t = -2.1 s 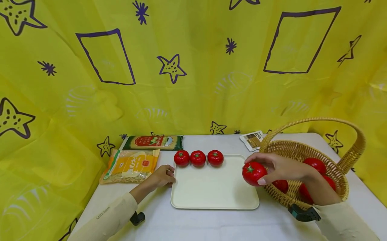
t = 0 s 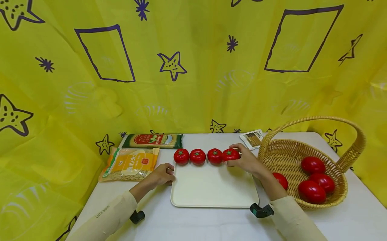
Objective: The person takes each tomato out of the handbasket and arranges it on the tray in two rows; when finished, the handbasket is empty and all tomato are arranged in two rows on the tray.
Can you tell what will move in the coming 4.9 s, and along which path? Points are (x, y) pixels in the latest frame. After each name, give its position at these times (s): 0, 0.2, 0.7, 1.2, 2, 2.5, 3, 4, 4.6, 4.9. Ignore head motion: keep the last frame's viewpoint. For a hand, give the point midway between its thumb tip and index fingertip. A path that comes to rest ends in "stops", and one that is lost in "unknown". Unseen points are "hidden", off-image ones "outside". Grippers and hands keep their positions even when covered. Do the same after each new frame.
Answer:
right hand: (231, 155) (231, 154) (233, 155) (234, 156) (237, 154) (236, 153) (236, 153) (234, 146) (231, 151) (232, 155)

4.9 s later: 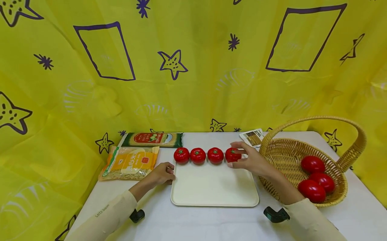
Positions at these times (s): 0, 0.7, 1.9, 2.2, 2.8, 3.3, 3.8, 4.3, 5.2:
red tomato: (279, 181) (279, 181) (279, 181) (279, 181) (279, 182) (278, 181) (279, 181) (280, 177) (286, 172)
right hand: (232, 154) (253, 173) (280, 166) (278, 169) (276, 176) (276, 179) (277, 179) (278, 173) (288, 167)

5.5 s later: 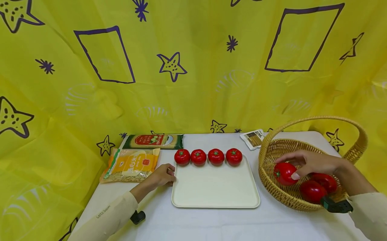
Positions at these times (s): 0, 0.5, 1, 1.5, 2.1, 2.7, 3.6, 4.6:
red tomato: (286, 174) (282, 177) (274, 180) (264, 181) (249, 181) (239, 182) (228, 185) (213, 176)
right hand: (288, 169) (283, 173) (276, 178) (267, 180) (252, 179) (242, 183) (229, 186) (212, 176)

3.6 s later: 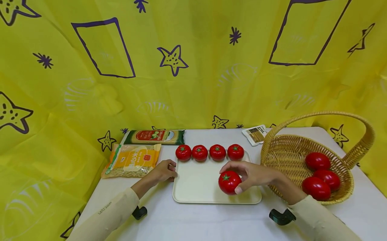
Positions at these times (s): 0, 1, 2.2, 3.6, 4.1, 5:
red tomato: (230, 182) (215, 173) (196, 171) (188, 171) stops
right hand: (231, 183) (214, 173) (194, 169) (187, 170) stops

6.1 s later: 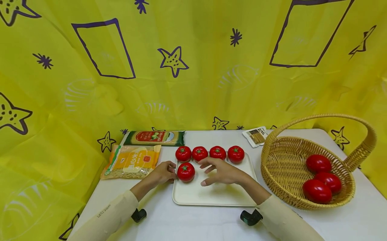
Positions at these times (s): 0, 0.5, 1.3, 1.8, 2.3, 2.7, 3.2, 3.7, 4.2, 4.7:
red tomato: (319, 164) (319, 164) (319, 164) (319, 164) (319, 164) (319, 163) (311, 162) (309, 161) (305, 161) (305, 161)
right hand: (203, 174) (221, 178) (262, 173) (287, 158) (308, 149) (312, 152) (306, 155) (305, 157) stops

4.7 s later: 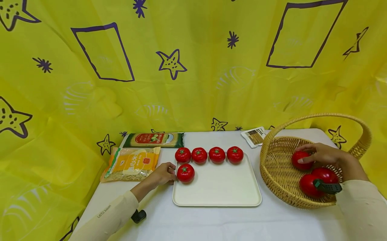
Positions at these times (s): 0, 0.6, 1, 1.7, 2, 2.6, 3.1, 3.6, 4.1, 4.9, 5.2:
red tomato: (303, 161) (300, 157) (300, 157) (298, 160) (297, 163) (293, 168) (289, 174) (279, 175) (265, 175) (254, 174) (249, 174)
right hand: (301, 157) (300, 154) (300, 154) (299, 156) (298, 159) (294, 165) (289, 171) (278, 173) (263, 175) (252, 177) (245, 176)

